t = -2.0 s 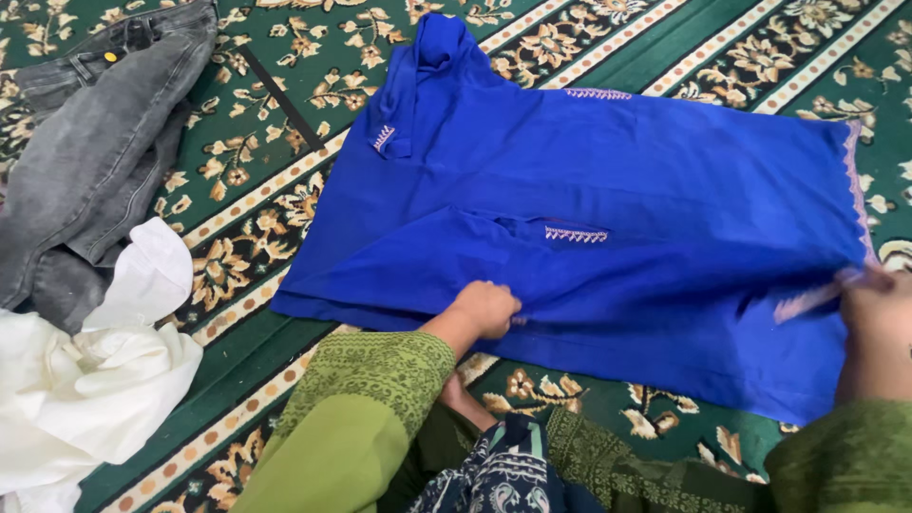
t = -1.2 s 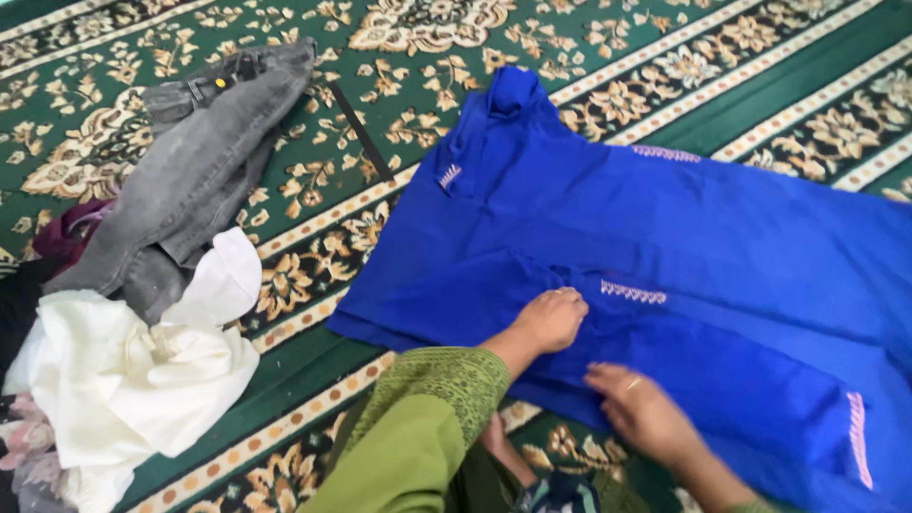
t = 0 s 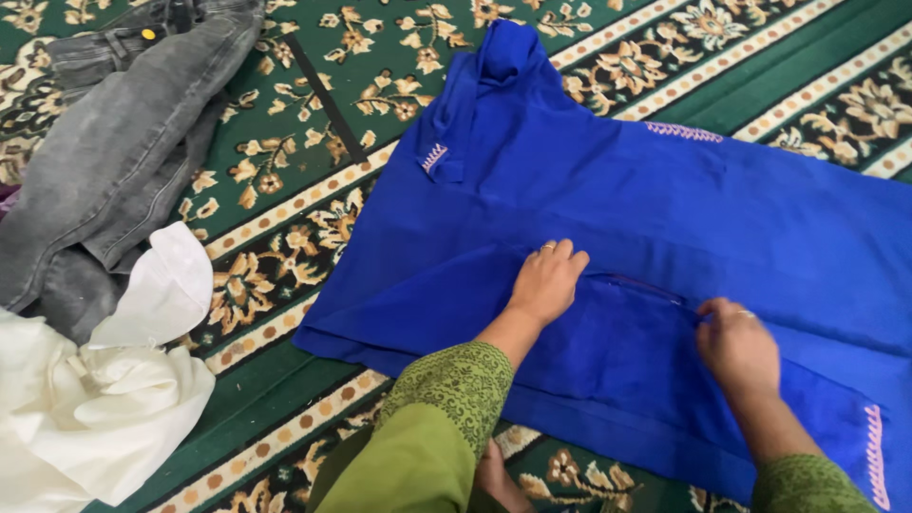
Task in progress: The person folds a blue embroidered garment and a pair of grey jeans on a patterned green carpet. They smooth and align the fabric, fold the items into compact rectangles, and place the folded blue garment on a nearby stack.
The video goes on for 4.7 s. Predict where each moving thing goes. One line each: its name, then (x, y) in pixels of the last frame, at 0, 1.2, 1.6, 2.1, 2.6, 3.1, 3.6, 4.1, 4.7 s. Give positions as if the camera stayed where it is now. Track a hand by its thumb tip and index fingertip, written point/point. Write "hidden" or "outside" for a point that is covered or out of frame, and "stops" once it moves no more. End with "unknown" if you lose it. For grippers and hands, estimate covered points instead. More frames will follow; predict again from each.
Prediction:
blue embroidered garment: (641, 278) (671, 299) (665, 311) (654, 298) (661, 306) (664, 308) (657, 306) stops
left hand: (568, 274)/(575, 267) (589, 427)/(603, 415) (590, 375)/(578, 378) (557, 316)/(546, 307) (466, 291)/(452, 285) (436, 297)/(423, 293) (450, 301)/(432, 297) (495, 312)/(480, 299) (473, 319)/(453, 314)
right hand: (706, 325)/(707, 312) outside (849, 392)/(858, 385) (646, 389)/(652, 361) (665, 391)/(676, 369) (640, 389)/(653, 394) (638, 380)/(645, 383) (641, 386)/(652, 380) (645, 384)/(655, 380)

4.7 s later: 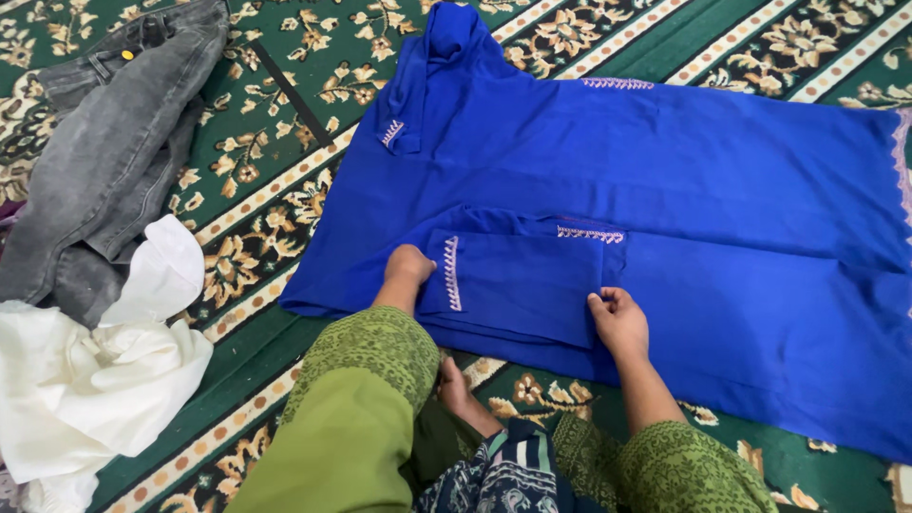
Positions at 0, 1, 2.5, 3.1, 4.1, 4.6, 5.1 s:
blue embroidered garment: (596, 225) (592, 224) (556, 200) (562, 200) (578, 210) (607, 223) (631, 221)
left hand: (435, 263)/(418, 262) (449, 258)/(439, 242) (317, 272)/(302, 251) (290, 269)/(289, 285) (397, 304)/(401, 263) (406, 315)/(419, 271) (572, 327)/(587, 284)
right hand: (590, 297)/(602, 295) (531, 284)/(547, 246) (532, 307)/(530, 280) (530, 303)/(529, 275) (531, 315)/(529, 285) (688, 339)/(688, 313) outside

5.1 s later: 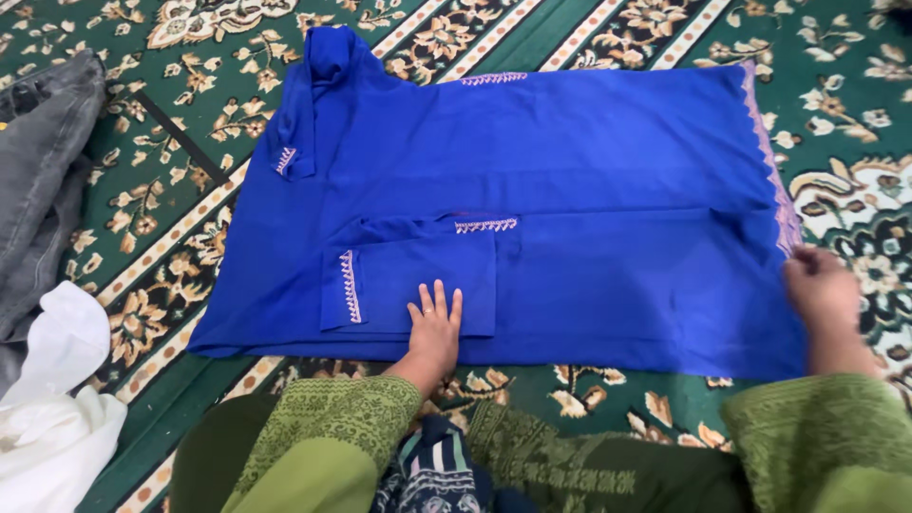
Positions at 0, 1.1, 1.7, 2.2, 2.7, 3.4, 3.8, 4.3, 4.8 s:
blue embroidered garment: (499, 217) (489, 212) (473, 206) (462, 212) (481, 236) (507, 265) (523, 272) (534, 275) (531, 250)
left hand: (450, 328)/(457, 285) (436, 327)/(440, 284) (455, 152)/(464, 129) (442, 96)/(441, 78) (456, 201)/(476, 191) (319, 249)/(326, 243) (351, 295)/(358, 288) (353, 314)/(355, 311) (313, 154)/(330, 148)
right hand: (786, 260)/(798, 253) (677, 195)/(677, 168) (591, 242)/(578, 215) (586, 241)/(574, 220) (585, 156)/(569, 148) (754, 249)/(745, 227) (798, 305)/(800, 292) (805, 339)/(797, 323) (821, 163)/(792, 156)

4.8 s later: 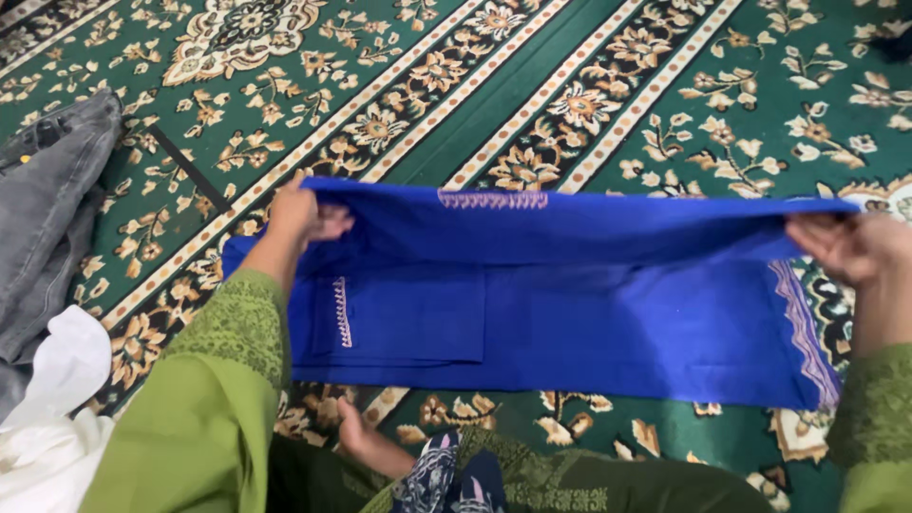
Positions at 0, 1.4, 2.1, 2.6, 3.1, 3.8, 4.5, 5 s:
blue embroidered garment: (527, 285) (527, 316) (512, 318) (486, 299) (511, 301) (507, 304) (490, 314) (490, 311)
left hand: (308, 185)/(326, 180) (318, 350)/(329, 345) (331, 357)/(343, 339) (362, 351)/(367, 321) (327, 225)/(316, 221) (233, 332)/(236, 352) (236, 228)/(236, 235) (231, 226)/(225, 226)
right hand: (850, 197)/(817, 188) (855, 399)/(861, 390) (814, 380)/(798, 354) (396, 307)/(393, 270) (404, 299)/(394, 267) (408, 299)/(397, 274) (412, 239)/(418, 225) (426, 229)/(440, 228)

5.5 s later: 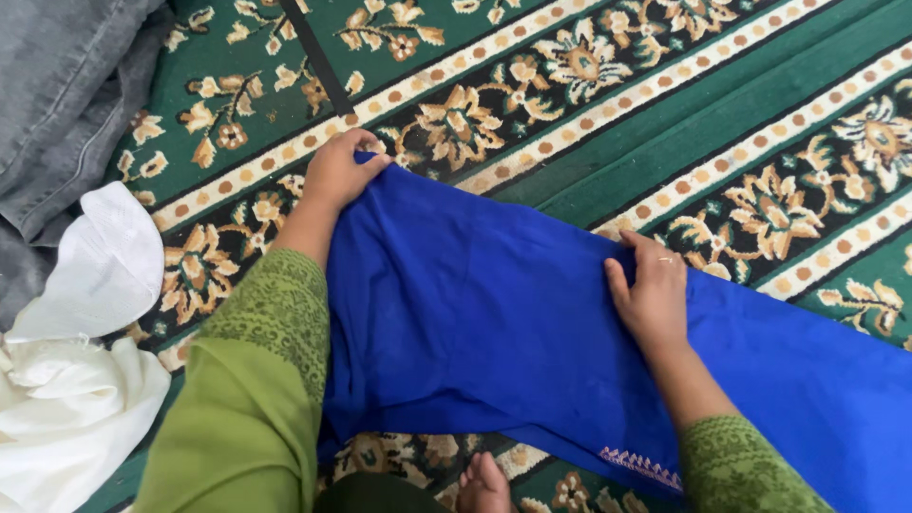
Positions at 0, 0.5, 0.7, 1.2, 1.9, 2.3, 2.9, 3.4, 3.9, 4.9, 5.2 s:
blue embroidered garment: (641, 363) (638, 365) (640, 382) (640, 382) (640, 382) (640, 382) (596, 370) (591, 411) (616, 410) (620, 406) (627, 393)
left hand: (380, 158)/(363, 141) (366, 150)/(354, 137) (450, 212)/(446, 185) (501, 314)/(508, 260) (457, 299)/(460, 245) (405, 275)/(400, 237) (299, 478)/(292, 439) (186, 358)/(205, 350) (364, 281)/(355, 272) (329, 254)/(353, 253) (307, 250)/(321, 251)
right hand: (611, 261)/(626, 233) (615, 260)/(624, 237) (612, 305)/(617, 276) (689, 356)/(715, 319) (909, 464)/outside (749, 440)/(770, 404) (505, 405)/(494, 374) (497, 398)/(487, 368) (371, 383)/(379, 340) (373, 352)/(397, 357) (533, 306)/(526, 315)

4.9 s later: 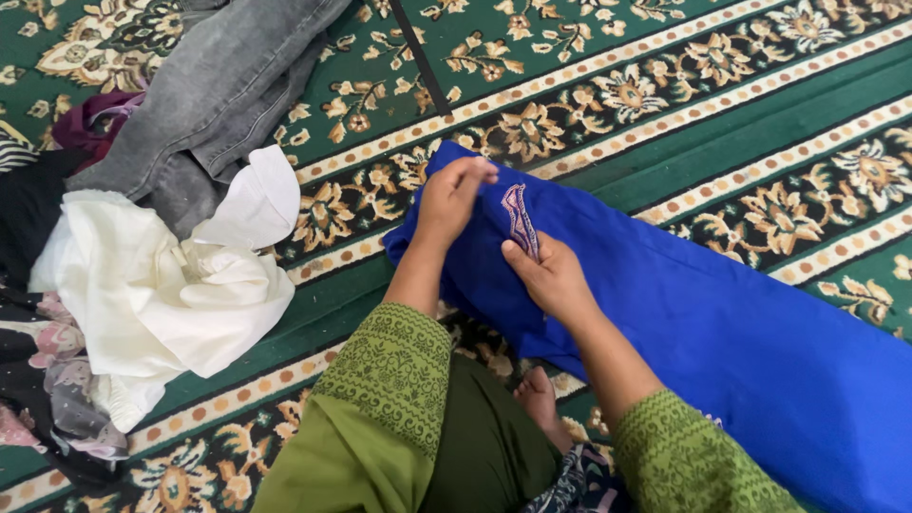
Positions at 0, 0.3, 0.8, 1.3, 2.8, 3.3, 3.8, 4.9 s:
blue embroidered garment: (698, 328) (696, 338) (696, 335) (689, 335) (710, 345) (708, 342) (719, 342) (722, 347)
left hand: (483, 162)/(494, 171) (450, 171)/(455, 178) (474, 232)/(464, 223) (446, 193)/(439, 200) (500, 203)/(490, 204) (469, 200)/(472, 183) (436, 144)/(436, 155) (450, 146)/(451, 139)
right hand: (503, 244)/(516, 258) (625, 244)/(615, 255) (660, 276)/(653, 284) (632, 292)/(630, 295) (553, 320)/(552, 288) (559, 319)/(554, 289) (563, 316)/(556, 288) (567, 312)/(559, 284)

